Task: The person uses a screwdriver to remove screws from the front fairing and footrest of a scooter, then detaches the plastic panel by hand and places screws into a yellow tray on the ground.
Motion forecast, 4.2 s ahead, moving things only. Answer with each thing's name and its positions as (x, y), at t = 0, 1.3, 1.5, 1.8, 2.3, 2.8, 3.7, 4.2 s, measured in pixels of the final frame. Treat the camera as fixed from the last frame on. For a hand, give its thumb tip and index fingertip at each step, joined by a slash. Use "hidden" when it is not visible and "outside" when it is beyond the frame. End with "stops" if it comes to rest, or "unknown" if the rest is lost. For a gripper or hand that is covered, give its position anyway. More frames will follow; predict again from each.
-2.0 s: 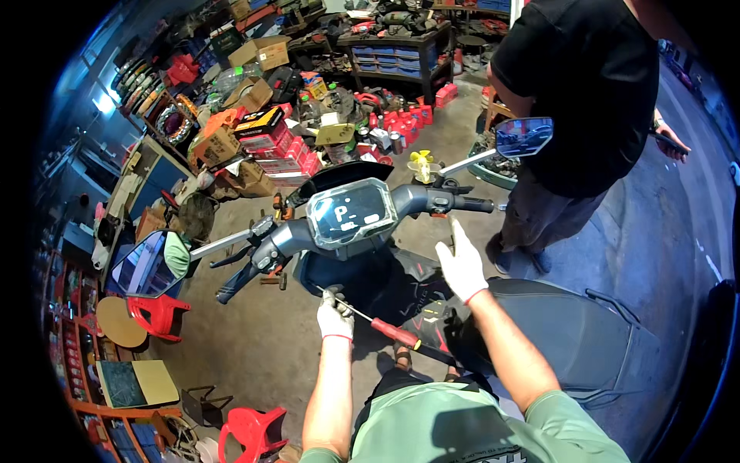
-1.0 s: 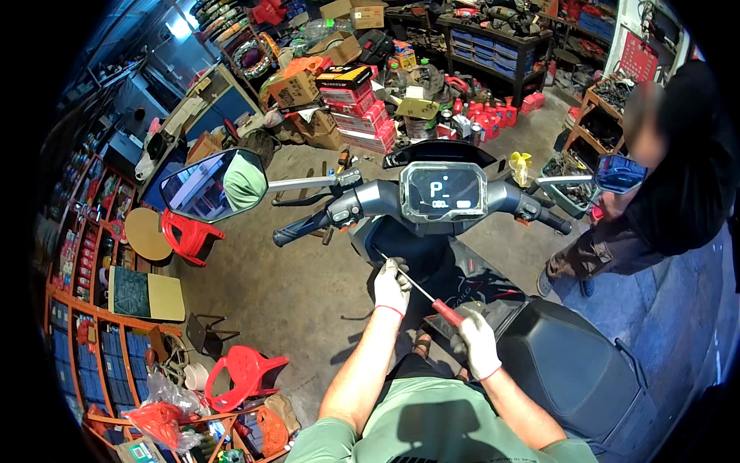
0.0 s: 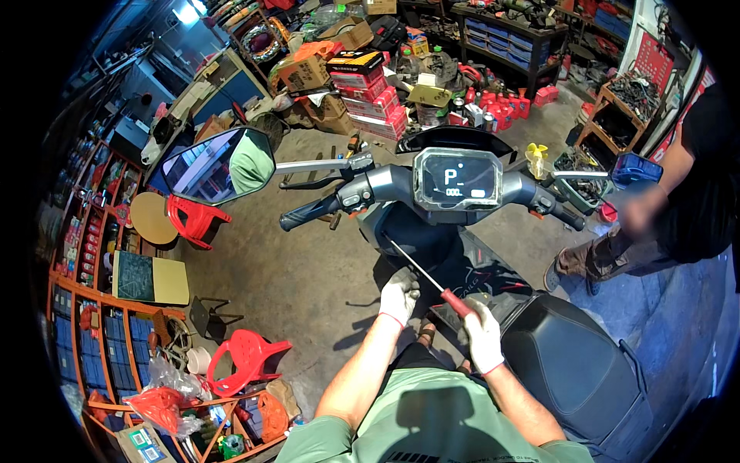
long red-handled screwdriver: (441, 289) (437, 290) (438, 290) (448, 288) (451, 267) (449, 269) (444, 267) (457, 333)
left hand: (408, 279)/(411, 267) (422, 301)/(428, 291) (419, 291)/(427, 285) (402, 248)/(414, 247) (402, 226)/(406, 232) (400, 227)/(406, 235) (426, 288)/(430, 279) (412, 331)/(420, 336)
right hand: (477, 313)/(466, 312) (461, 317)/(465, 301) (457, 318)/(459, 302) (468, 319)/(471, 300) (469, 303)/(477, 279) (468, 302)/(477, 279) (462, 297)/(467, 278) (477, 364)/(480, 346)

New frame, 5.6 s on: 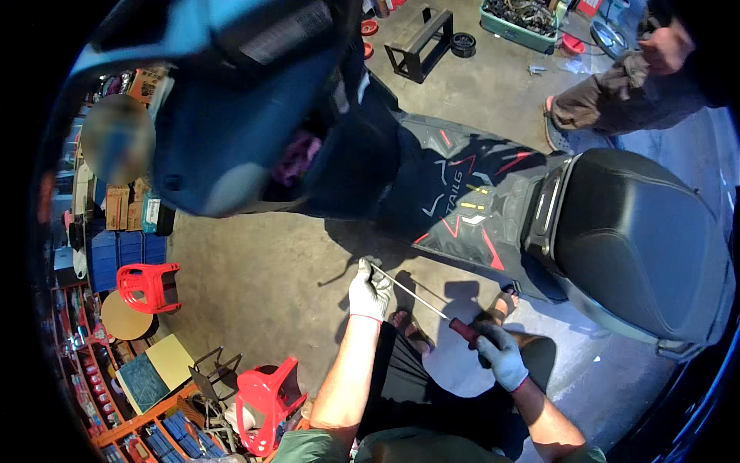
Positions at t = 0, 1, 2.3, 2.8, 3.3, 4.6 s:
long red-handled screwdriver: (438, 313) (426, 237) (414, 224) stops
left hand: (360, 258)/(371, 260) (362, 207)/(367, 206) (373, 207)/(375, 208) stops
right hand: (476, 344)/(474, 330) (458, 262)/(457, 244) (447, 240)/(448, 228) (450, 233)/(449, 221) (451, 231)/(442, 228) (447, 233)/(444, 226)

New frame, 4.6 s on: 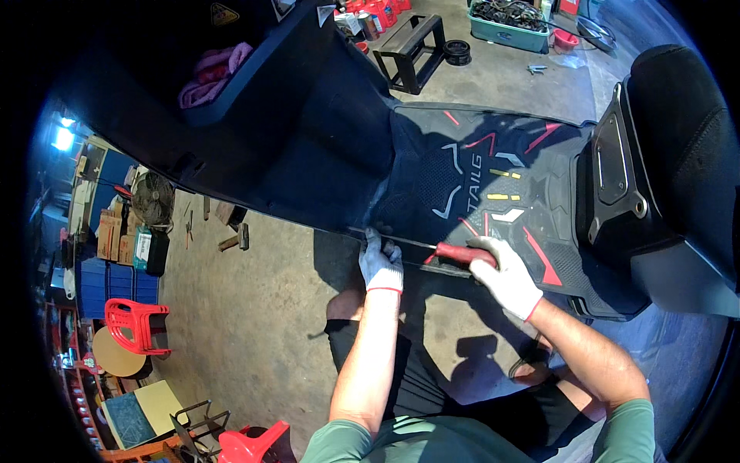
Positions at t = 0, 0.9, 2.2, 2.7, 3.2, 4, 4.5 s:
long red-handled screwdriver: (429, 247) (423, 244) (427, 243) (429, 249) (429, 249) (429, 265) (412, 264)
left hand: (370, 227)/(373, 229) (373, 273)/(371, 258) (347, 271)/(349, 271) (346, 271)/(352, 268) (344, 267)/(350, 264) (311, 235)/(317, 231) (299, 227)/(301, 220)
right hand: (479, 254)/(474, 247) (472, 264)/(469, 241) (475, 257)/(476, 235) (474, 252)/(467, 254) (481, 242)/(469, 258) (496, 292)/(491, 268) (484, 304)/(478, 272)

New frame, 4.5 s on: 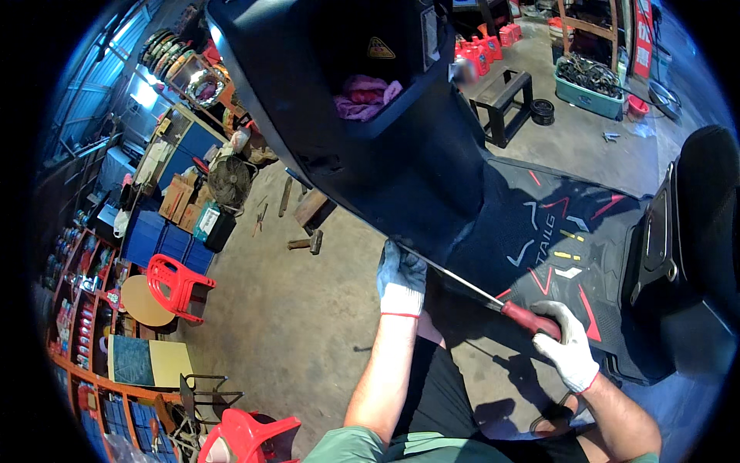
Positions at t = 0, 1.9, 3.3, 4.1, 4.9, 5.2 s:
long red-handled screwdriver: (486, 295) (483, 259) (475, 262) (477, 254) stops
left hand: (392, 244)/(396, 239) (502, 262)/(503, 252) (380, 250)/(373, 239) (321, 193)/(298, 185) (321, 190)/(301, 180) (320, 191)/(300, 178)
right hand: (537, 338)/(537, 311) (557, 266)/(532, 270) (546, 278)/(527, 280) (532, 287)/(533, 254) (544, 265)/(532, 255) (532, 280)/(529, 257)

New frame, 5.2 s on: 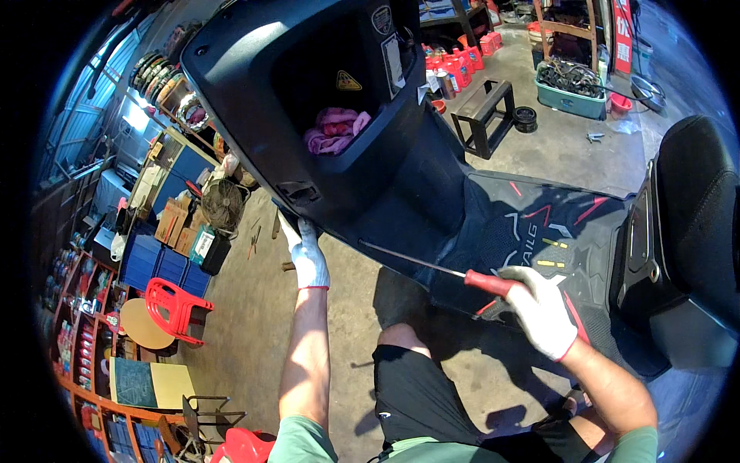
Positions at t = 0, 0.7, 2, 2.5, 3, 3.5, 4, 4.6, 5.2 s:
long red-handled screwdriver: (452, 272) (450, 272) (451, 271) (449, 280) (445, 279) (445, 276) (445, 279) (443, 278) (464, 304)
left hand: (303, 219)/(284, 207) (298, 218)/(278, 205) (440, 298)/(446, 301) (381, 281)/(375, 271) (386, 247)/(336, 245) (385, 248)/(338, 242) (385, 250)/(339, 242) (387, 248)/(339, 243) (385, 260)/(346, 254)
right hand: (508, 293)/(506, 270) (524, 274)/(501, 285) (507, 306)/(502, 271) (515, 284)/(494, 290) (499, 305)/(495, 279) (494, 310)/(493, 276) (495, 312)/(491, 279) (490, 314)/(489, 284) (518, 340)/(516, 312)

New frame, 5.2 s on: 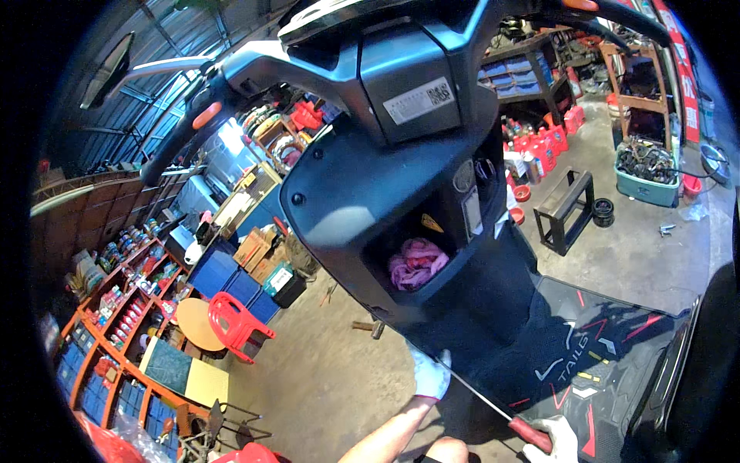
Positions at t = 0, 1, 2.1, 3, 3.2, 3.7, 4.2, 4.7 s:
long red-handled screwdriver: (497, 410) (292, 402) (337, 231) (376, 247) (385, 262) (390, 262) (396, 261) (398, 260)
left hand: (448, 351)/(415, 337) outside (313, 297)/(317, 299) (399, 243)/(401, 245) (434, 247)/(435, 249) (484, 251)/(486, 251) (486, 255)/(488, 254) (490, 256)/(490, 252)
right hand: (530, 447)/(537, 425) (288, 439)/(317, 434) (318, 247)/(329, 256) (358, 250)/(363, 258) (365, 260)/(371, 270) (376, 252)/(378, 266) (383, 252)/(385, 261) (385, 250)/(386, 260)

